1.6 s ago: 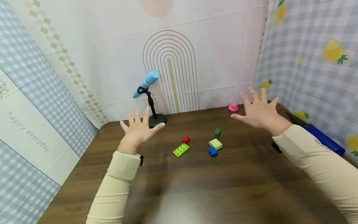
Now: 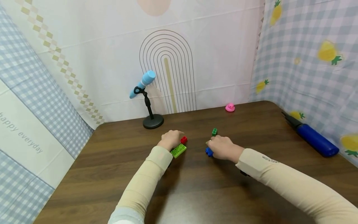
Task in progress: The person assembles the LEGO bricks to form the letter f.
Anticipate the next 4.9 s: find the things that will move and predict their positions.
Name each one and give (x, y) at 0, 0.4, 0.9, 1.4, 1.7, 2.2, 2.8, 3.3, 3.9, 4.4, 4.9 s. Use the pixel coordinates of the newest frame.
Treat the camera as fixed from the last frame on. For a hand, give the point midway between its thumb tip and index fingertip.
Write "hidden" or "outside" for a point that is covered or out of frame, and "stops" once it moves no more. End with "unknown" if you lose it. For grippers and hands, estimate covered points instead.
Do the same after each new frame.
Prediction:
small red brick: (184, 140) (184, 141) (185, 141) (189, 147) (195, 151) (197, 156) stops
small blue brick: (209, 152) (208, 153) (208, 153) (204, 148) (202, 149) (197, 149) stops
left hand: (182, 136) (184, 137) (185, 140) (189, 148) (195, 153) stops
right hand: (213, 150) (213, 151) (213, 151) (206, 149) (204, 150) (199, 151) stops

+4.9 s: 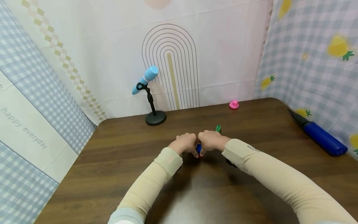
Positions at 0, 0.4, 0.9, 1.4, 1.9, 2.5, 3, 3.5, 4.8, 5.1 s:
small red brick: (200, 156) (200, 156) (186, 161) (183, 163) (188, 161) (194, 158) stops
small blue brick: (199, 149) (199, 147) (186, 153) (183, 154) (188, 152) (194, 149) (194, 150) hidden hidden hidden
flat lime green plate brick: hidden hidden hidden (184, 149) (197, 150) (205, 152) (205, 149) (202, 149) (196, 149) (195, 148)
left hand: (199, 152) (202, 151) (187, 156) (185, 157) (191, 155) (196, 153) stops
right hand: (202, 151) (205, 150) (195, 147) (186, 149) (202, 151) (212, 154) (210, 150) (206, 149) (198, 150) (198, 151)

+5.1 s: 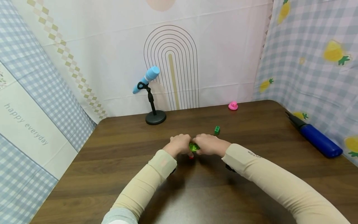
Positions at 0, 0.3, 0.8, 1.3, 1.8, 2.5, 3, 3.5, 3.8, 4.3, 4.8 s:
small dark green brick: (217, 130) (217, 130) (217, 130) (217, 130) hidden hidden hidden (218, 132) (220, 136) (222, 138) (223, 133)
right hand: (197, 150) (196, 150) (195, 149) (196, 149) (205, 136) (215, 127) (216, 129) (219, 134) (222, 136) (224, 138) (223, 135)

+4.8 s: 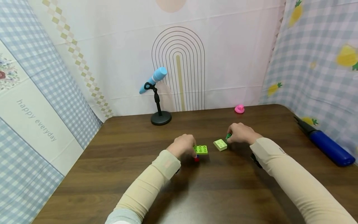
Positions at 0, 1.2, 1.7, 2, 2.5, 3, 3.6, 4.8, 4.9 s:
small dark green brick: (229, 136) (202, 143) (198, 146) stops
right hand: (229, 138) (202, 144) (198, 146) (197, 147) (198, 148) (198, 149) (197, 149) (220, 140) (222, 141)

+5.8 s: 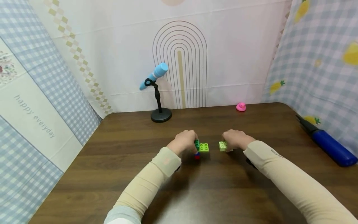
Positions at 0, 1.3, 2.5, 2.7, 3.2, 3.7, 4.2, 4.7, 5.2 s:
pale green curved brick: (224, 146) (204, 140) (199, 140) stops
right hand: (227, 147) (206, 142) (204, 144) stops

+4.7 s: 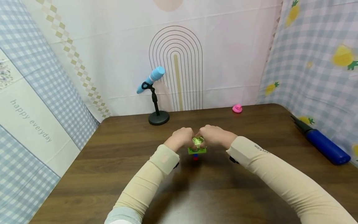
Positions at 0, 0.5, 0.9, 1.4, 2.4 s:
right hand: (199, 144) (198, 145) (200, 145) (206, 152) (211, 149)

